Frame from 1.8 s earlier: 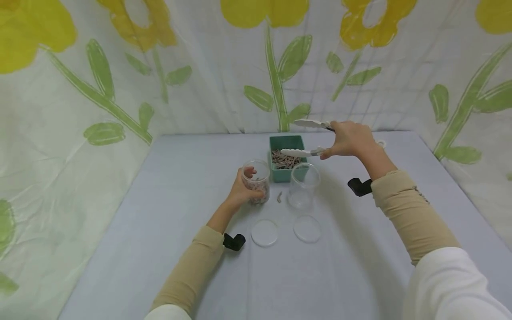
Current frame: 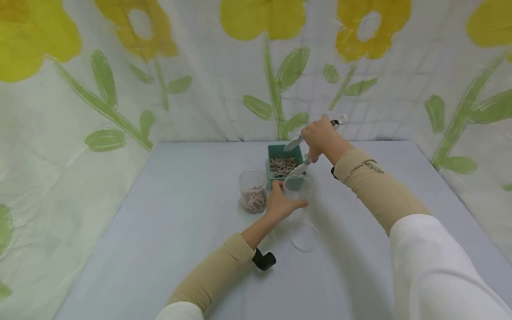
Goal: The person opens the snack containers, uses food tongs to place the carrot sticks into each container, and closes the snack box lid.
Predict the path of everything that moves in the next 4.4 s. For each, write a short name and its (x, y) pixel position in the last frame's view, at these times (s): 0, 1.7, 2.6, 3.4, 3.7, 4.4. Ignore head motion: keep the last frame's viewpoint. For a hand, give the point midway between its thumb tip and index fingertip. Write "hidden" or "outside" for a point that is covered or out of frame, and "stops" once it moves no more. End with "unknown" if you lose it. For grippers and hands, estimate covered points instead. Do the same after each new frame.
white-tipped metal food tongs: (310, 145) (304, 155) (308, 164) (323, 146) (332, 155) (333, 167)
right hand: (307, 150) (305, 155) (310, 170) (323, 149) (331, 157) (330, 172)

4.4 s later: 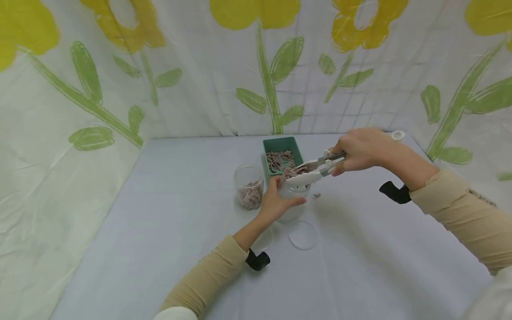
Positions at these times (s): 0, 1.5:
white-tipped metal food tongs: (330, 163) (314, 145)
right hand: (327, 167) (312, 144)

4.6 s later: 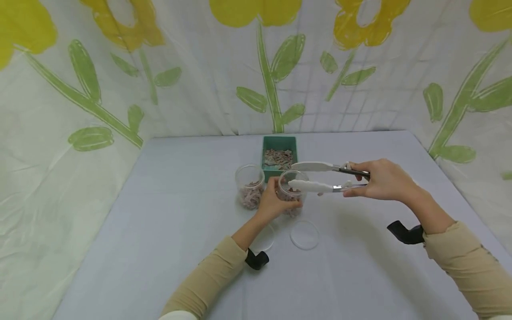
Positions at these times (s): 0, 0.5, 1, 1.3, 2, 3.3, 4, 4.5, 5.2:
white-tipped metal food tongs: (336, 178) (318, 138) (296, 149) (295, 147) (297, 151) (297, 155) (318, 150) (324, 174) (334, 154)
right hand: (343, 180) (316, 140) (297, 145) (290, 139) (303, 150) (298, 157) (319, 153) (333, 178) (338, 160)

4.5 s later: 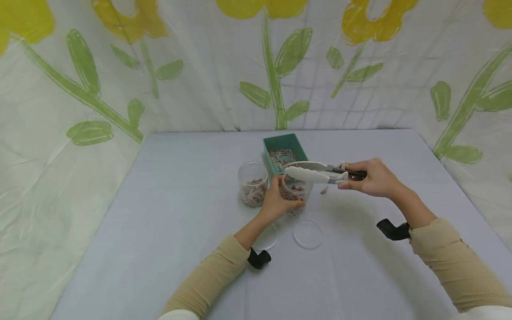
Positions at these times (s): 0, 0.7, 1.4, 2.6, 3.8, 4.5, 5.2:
white-tipped metal food tongs: (330, 173) (340, 153) (308, 147) (332, 190) (342, 189) stops
clear plastic jar: (254, 184) (254, 184) (254, 184) (254, 184) (254, 184) (248, 186) (262, 211)
round clear plastic lid: (266, 236) (266, 236) (266, 236) (266, 236) (266, 236) (265, 233) (276, 202)
left hand: (293, 190) (292, 190) (292, 191) (279, 196) (240, 182) (245, 184) (263, 213)
right hand: (338, 177) (344, 159) (307, 148) (323, 185) (266, 220) (258, 229) (272, 204)

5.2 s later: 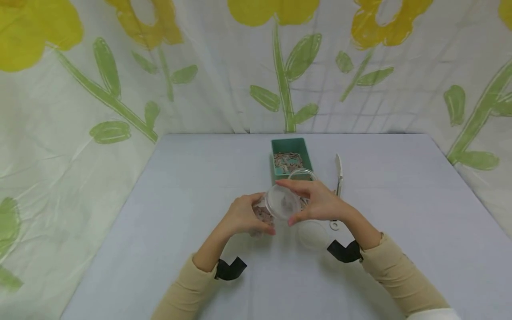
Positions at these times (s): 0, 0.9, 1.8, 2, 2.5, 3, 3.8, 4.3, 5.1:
clear plastic jar: (269, 210) (271, 199) (273, 208) (275, 215) (275, 212) (275, 202) (269, 198) (259, 190) (259, 189)
round clear plastic lid: (282, 202) (281, 192) (284, 200) (289, 208) (287, 203) (280, 190) (273, 186) (259, 179) (259, 179)
left hand: (270, 212) (269, 202) (274, 212) (277, 220) (279, 217) (276, 203) (268, 196) (259, 191) (250, 174)
right hand: (279, 203) (279, 186) (282, 192) (282, 207) (286, 194) (282, 189) (280, 184) (306, 225) (314, 230)

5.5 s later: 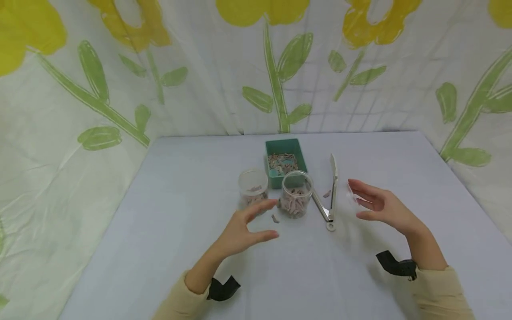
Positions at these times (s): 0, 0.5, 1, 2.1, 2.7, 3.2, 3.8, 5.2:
clear plastic jar: (296, 194) (295, 195) (304, 203) (303, 214) (293, 208) (308, 227) (296, 201) (302, 192)
round clear plastic lid: (354, 198) (328, 193) (320, 196) (317, 204) (295, 185) (323, 215) (308, 193) (307, 184)
left hand: (273, 213) (293, 194) (301, 205) (303, 217) (293, 206) (310, 228) (294, 202) (301, 195)
right hand: (349, 200) (326, 189) (316, 194) (312, 192) (319, 184) (306, 205) (304, 187) (301, 183)

